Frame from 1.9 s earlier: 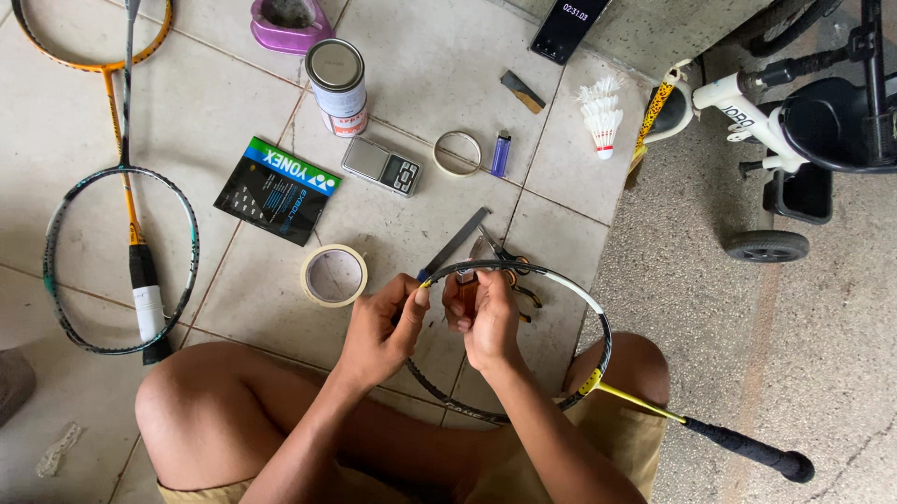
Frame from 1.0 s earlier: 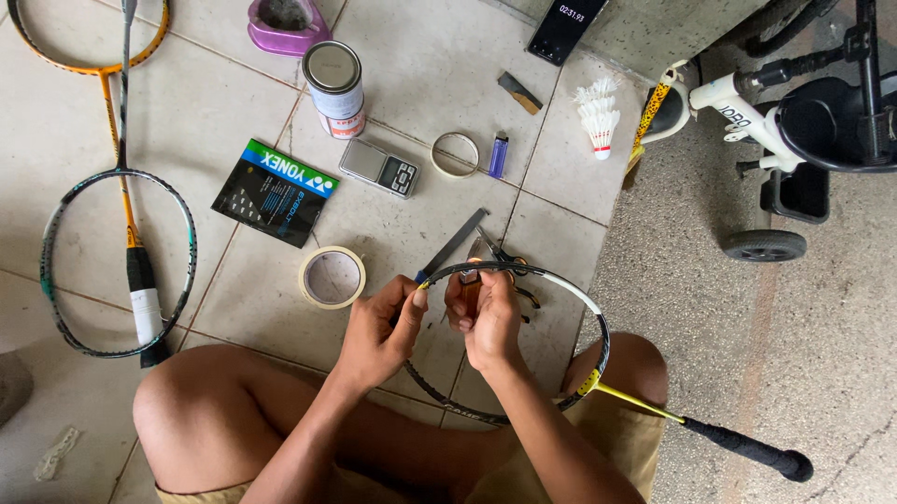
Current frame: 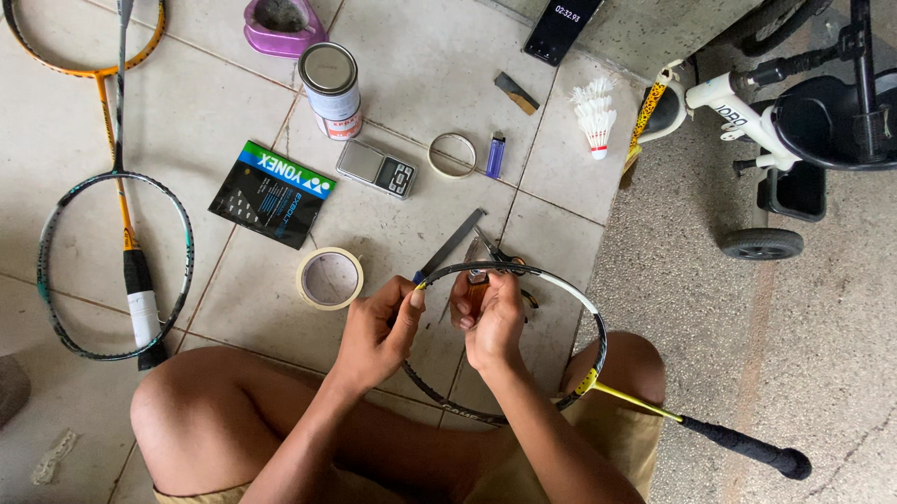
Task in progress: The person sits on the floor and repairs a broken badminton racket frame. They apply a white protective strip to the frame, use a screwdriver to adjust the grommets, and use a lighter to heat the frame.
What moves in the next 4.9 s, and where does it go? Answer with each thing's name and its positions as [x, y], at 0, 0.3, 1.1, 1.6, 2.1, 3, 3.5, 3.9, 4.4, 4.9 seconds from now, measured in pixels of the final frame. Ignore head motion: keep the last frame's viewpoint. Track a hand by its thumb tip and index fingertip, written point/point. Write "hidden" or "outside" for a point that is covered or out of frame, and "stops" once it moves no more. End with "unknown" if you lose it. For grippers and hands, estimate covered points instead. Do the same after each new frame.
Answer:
right hand: [491, 271]/[458, 290] [492, 272]/[459, 289] [492, 272]/[459, 289] [492, 271]/[459, 288] [489, 272]/[456, 289] [486, 272]/[454, 289] [482, 270]/[447, 289] [476, 270]/[443, 291] stops

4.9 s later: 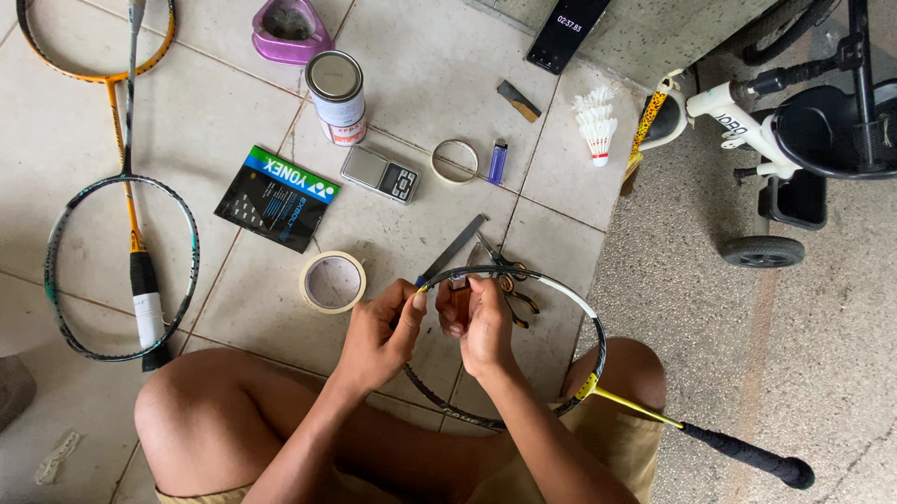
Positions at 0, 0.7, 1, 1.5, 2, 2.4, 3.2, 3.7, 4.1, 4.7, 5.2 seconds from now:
orange lighter: [461, 301] [462, 301] [462, 301] [462, 301] [464, 300] [465, 300] [469, 299] [472, 298] [473, 298] [477, 297] [482, 297]
right hand: [471, 275]/[438, 294] [473, 275]/[440, 293] [473, 274]/[439, 295] [472, 276]/[440, 294] [473, 276]/[441, 294] [474, 275]/[442, 294] [481, 275]/[448, 292] [485, 275]/[452, 292] [487, 276]/[454, 292] [490, 275]/[456, 291] [496, 276]/[461, 291]

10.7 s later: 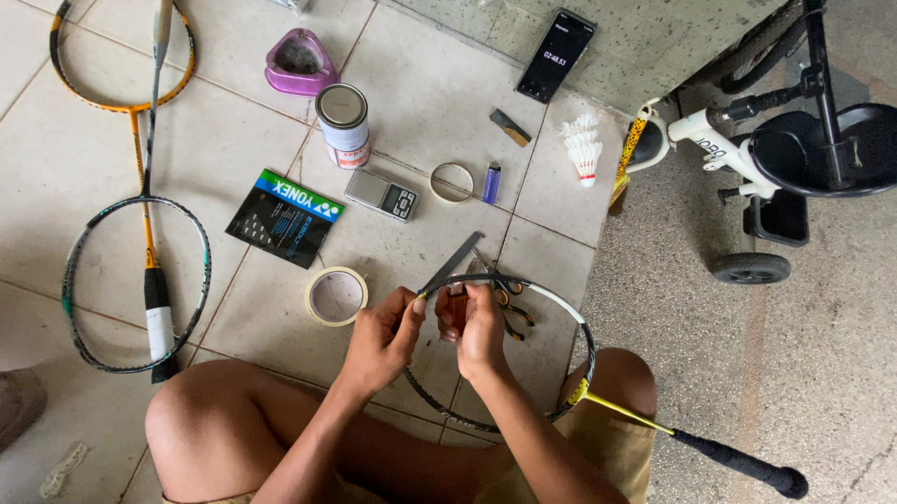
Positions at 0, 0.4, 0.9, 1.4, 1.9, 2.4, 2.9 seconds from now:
orange lighter: [458, 307] [458, 307] [458, 308] [469, 314] [490, 332] [510, 362] [550, 321]
right hand: [468, 281]/[437, 299] [467, 282]/[438, 302] [468, 282]/[437, 302] [499, 298]/[453, 303] [527, 323]/[470, 326] [562, 383]/[482, 367] [501, 322]/[529, 297]

